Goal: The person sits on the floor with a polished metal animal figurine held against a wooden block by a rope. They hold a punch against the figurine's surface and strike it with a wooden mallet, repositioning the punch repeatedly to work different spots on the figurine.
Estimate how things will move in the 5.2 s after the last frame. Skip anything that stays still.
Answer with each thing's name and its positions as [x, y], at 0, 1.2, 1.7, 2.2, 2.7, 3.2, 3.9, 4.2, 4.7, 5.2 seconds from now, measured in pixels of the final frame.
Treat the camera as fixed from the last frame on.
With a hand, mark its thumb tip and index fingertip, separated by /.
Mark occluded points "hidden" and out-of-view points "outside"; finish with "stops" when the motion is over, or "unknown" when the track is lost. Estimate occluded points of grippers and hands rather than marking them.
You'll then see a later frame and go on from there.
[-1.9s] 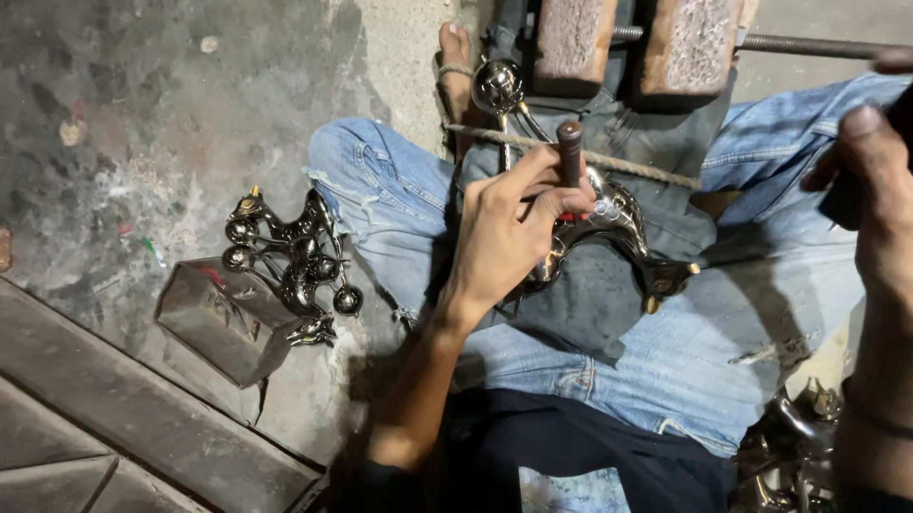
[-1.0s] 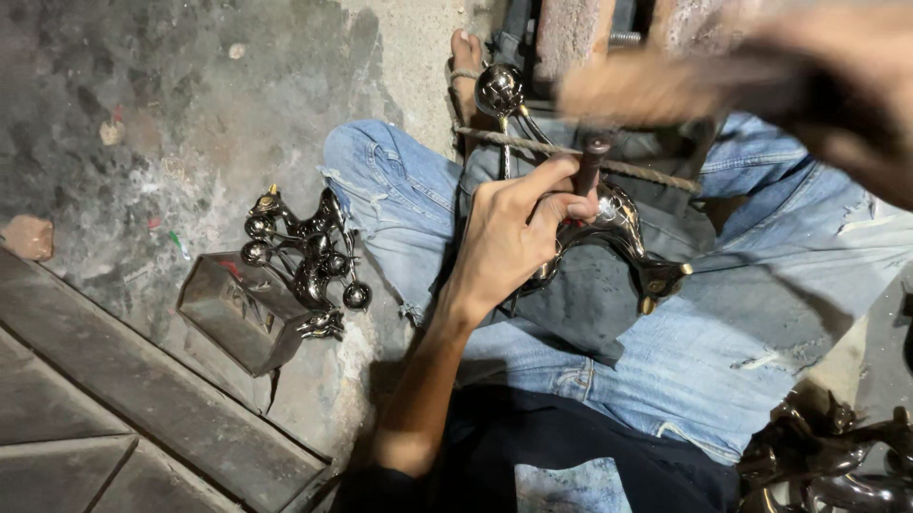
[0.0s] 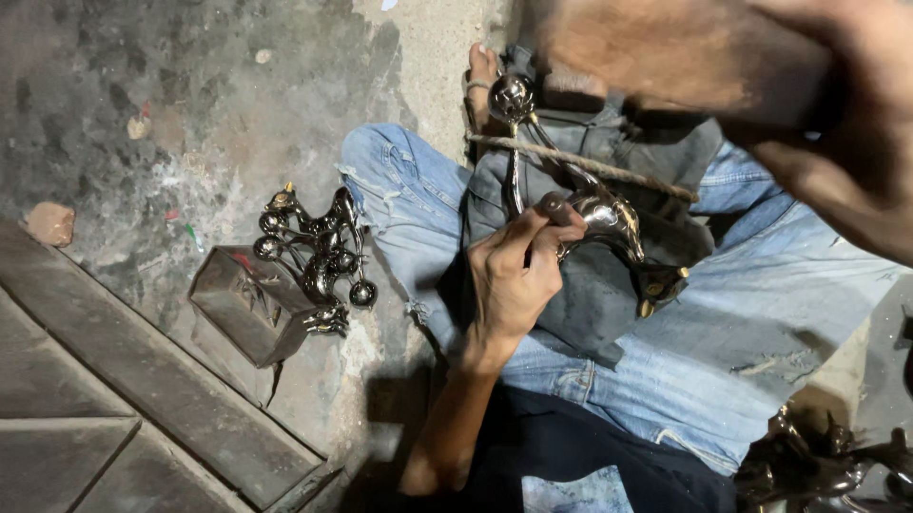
metal punch: [558, 214] [539, 179] [540, 180] [547, 189] [547, 187] [555, 198] [568, 194] [577, 202] [586, 204] [595, 206]
wooden mallet stick: [692, 60] [910, 188] [558, 83] [585, 109] [612, 65] [629, 132] [691, 87] [695, 168] [714, 199] [886, 245]
left hand: [552, 221]/[566, 222] [560, 201]/[559, 197] [559, 198]/[559, 198] [562, 203]/[559, 201] [560, 205]/[557, 203] [562, 204]/[563, 209] [567, 210]/[571, 205] [563, 213]/[571, 199] [563, 215]/[578, 187] [570, 221]/[607, 191]
right hand: [777, 121]/[678, 86] [864, 166]/[862, 168] [654, 86]/[623, 30] [704, 101]/[635, 40] [687, 59]/[654, 32] [712, 103]/[666, 60] [765, 134]/[732, 40] [784, 181]/[763, 108] [794, 229]/[778, 165] [809, 267]/[867, 256]

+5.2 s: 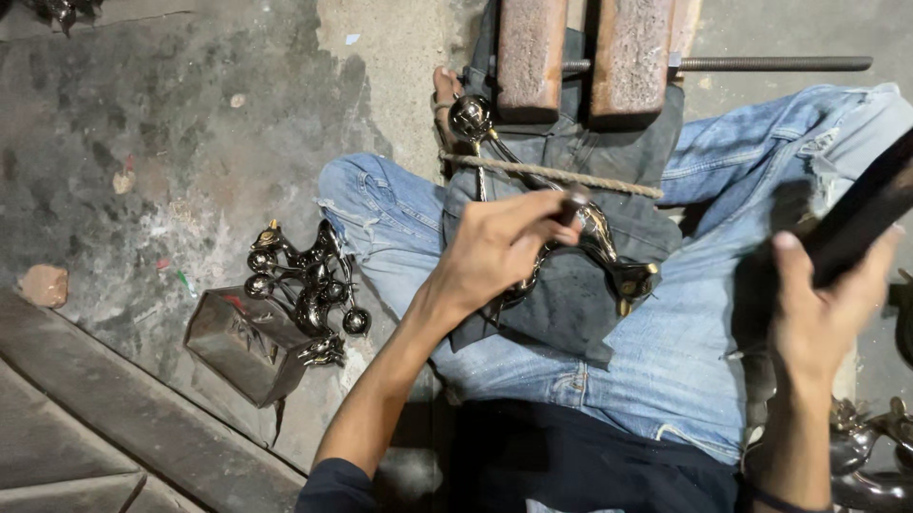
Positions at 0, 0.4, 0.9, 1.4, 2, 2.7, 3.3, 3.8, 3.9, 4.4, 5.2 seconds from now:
metal punch: [569, 211] [597, 208] [614, 227] [629, 236] [639, 241] [574, 196] [615, 219] [572, 192] [556, 186] [513, 213] [538, 206]
wooden mallet stick: [860, 217] [868, 258] [751, 240] [792, 311] [838, 285] [854, 254] [834, 238] [703, 156] [715, 69] [731, 42] [657, 111]
left hand: [548, 227]/[579, 195] [547, 230]/[585, 198] [556, 239]/[607, 206] [551, 245]/[621, 219] [571, 226]/[642, 223] [560, 239]/[577, 201] [584, 243]/[637, 207] [554, 219]/[571, 175] [542, 222]/[550, 178] [523, 234]/[511, 222] [541, 225]/[540, 185]
right hand: [790, 246]/[844, 230] [807, 269]/[813, 259] [766, 304]/[785, 246] [759, 334]/[819, 295] [723, 322]/[810, 263] [819, 283]/[831, 258] [760, 263]/[789, 241] [721, 190]/[751, 106] [705, 160]/[717, 68] [650, 142]/[619, 58] [675, 128]/[648, 48]

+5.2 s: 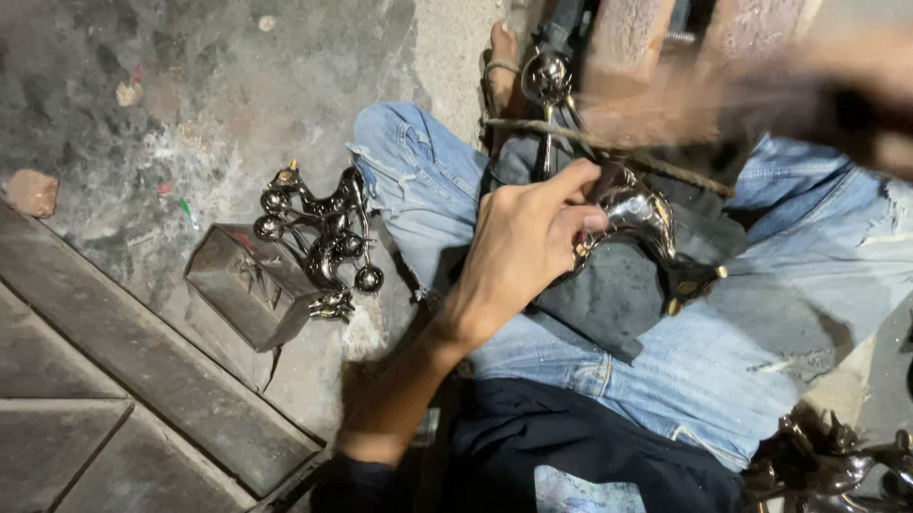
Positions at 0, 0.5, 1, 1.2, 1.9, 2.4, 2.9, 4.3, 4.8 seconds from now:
metal punch: [593, 188] [634, 183] [642, 159] [546, 182] [669, 292] [657, 290] [661, 297] [661, 311] [686, 304]
wooden mallet stick: [735, 107] [786, 165] [881, 234] [784, 241] hidden hidden hidden hidden hidden
left hand: [591, 208]/[600, 166] [604, 219]/[631, 177] [618, 195]/[646, 163] [568, 204]/[581, 168] [562, 304]/[529, 247] [566, 304]/[539, 237] stops
right hand: [750, 128]/[744, 36] [781, 221]/[794, 145] [811, 303]/[888, 234] [799, 282]/[850, 242] [619, 291]/[686, 267] [605, 288]/[666, 295] [599, 282]/[638, 292] [606, 283]/[655, 327] [626, 281]/[677, 287]

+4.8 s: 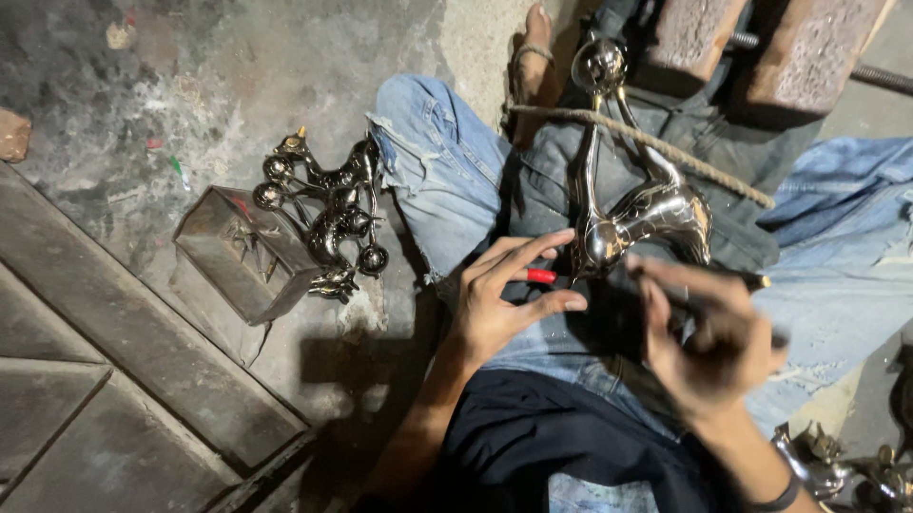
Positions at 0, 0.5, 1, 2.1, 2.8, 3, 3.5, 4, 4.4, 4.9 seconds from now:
metal punch: [702, 311] [679, 233] [679, 225] [626, 139] [681, 229] [686, 230] [691, 231] [678, 217] [655, 198] [620, 181]
wooden mallet stick: hidden [690, 360] [690, 360] [690, 360] [854, 346] [849, 337] [797, 266] [803, 220] [806, 173] outside
left hand: [580, 303]/[566, 231] [578, 304]/[565, 233] [574, 302]/[562, 230] [639, 189]/[650, 132] [640, 247]/[699, 216] [643, 248]/[703, 226] [652, 245]/[717, 224] [641, 234]/[691, 191] [615, 213]/[658, 177] [599, 206]/[614, 181]
right hand: [641, 283]/[695, 293] [616, 234]/[627, 214] [617, 242]/[616, 221] [825, 291]/[825, 277] [786, 343]/[823, 312] [791, 343]/[835, 308] [785, 339]/[838, 277] [805, 279]/[822, 236] [801, 227]/[812, 144] [805, 141]/[792, 57]

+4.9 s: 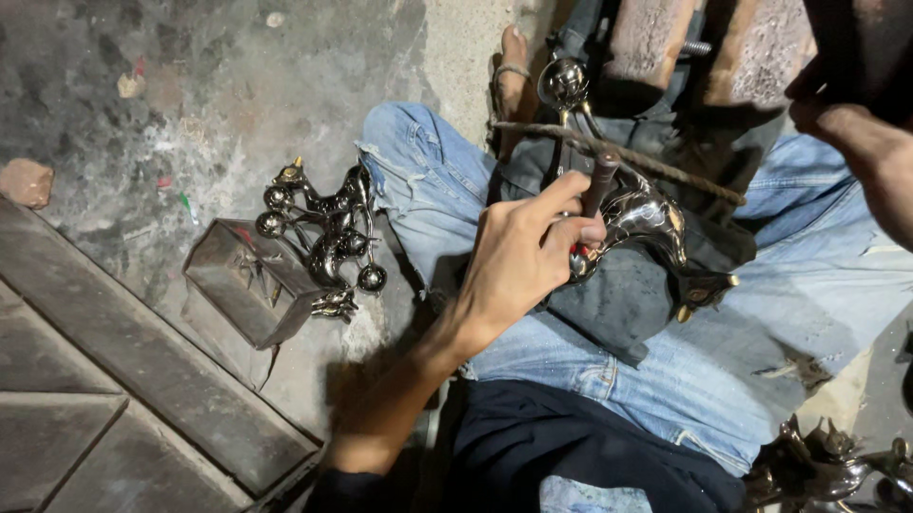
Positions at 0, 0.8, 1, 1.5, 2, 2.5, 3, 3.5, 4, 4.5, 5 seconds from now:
metal punch: [598, 188] [559, 226] [567, 194] [584, 185] [607, 186] [644, 197] [662, 219] [574, 224] [483, 249] [577, 117] [595, 121]
wooden mallet stick: [856, 57] [664, 175] [750, 96] [868, 91] [755, 132] [873, 136] [840, 218] [876, 257] [576, 449] [643, 334] [870, 302]
polished metal animal figurine: [639, 214] [639, 214] [639, 214] [639, 214] [639, 214] [639, 214] [639, 214] [639, 214] [606, 286] [667, 228] [658, 230]
left hand: [580, 213]/[592, 189] [579, 228]/[565, 210] [584, 218]/[576, 205] [576, 211]/[585, 191] [596, 221]/[598, 186] [620, 229]/[635, 189] [632, 243]/[663, 202] [593, 239]/[610, 238] [509, 250]/[500, 241] [607, 146]/[604, 136] [614, 156]/[613, 125]
right hand: [780, 137]/[758, 58] [746, 144]/[704, 78] [752, 172]/[747, 65] [783, 165]/[778, 114] [779, 176]/[771, 99] [790, 228]/[802, 175] [803, 285]/[839, 241] [791, 309]/[812, 315] [601, 405]/[608, 390] [626, 344]/[649, 302] [852, 283]/[907, 258]

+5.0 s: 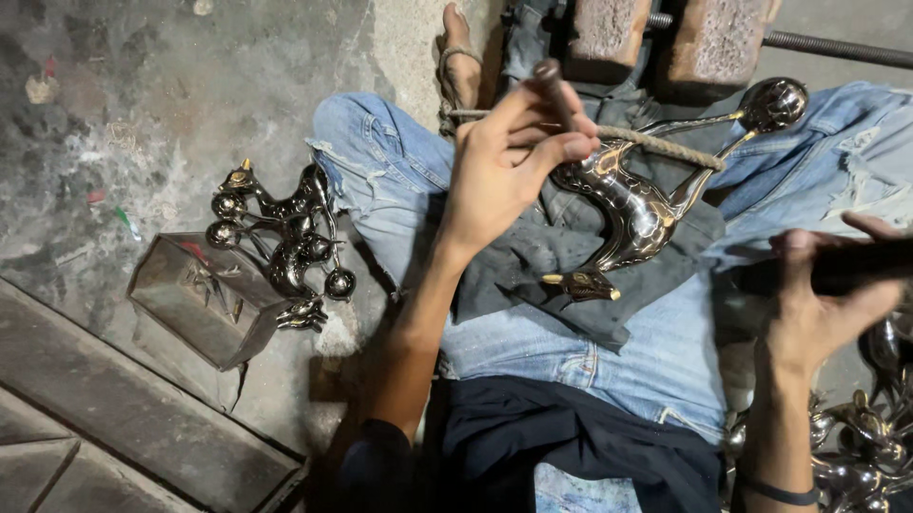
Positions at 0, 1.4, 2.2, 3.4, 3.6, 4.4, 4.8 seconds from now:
metal punch: [559, 103] [536, 93] [581, 112] [568, 134] [566, 132] [609, 118] [635, 123]
wooden mallet stick: [835, 266] [765, 6] [668, 20] [612, 80] [635, 73] [732, 67] [766, 106]
left hand: [581, 138]/[577, 106] [578, 123]/[563, 98] [564, 137]/[576, 112] [585, 145]/[575, 135] [583, 139]/[576, 132] [590, 132]/[603, 99] [607, 140]/[630, 110]
right hand: [812, 247]/[861, 218] [751, 62]/[753, 35] [760, 85]/[755, 34] [733, 69]/outside [707, 25]/outside [787, 90]/[765, 44] [796, 153]/[789, 81]

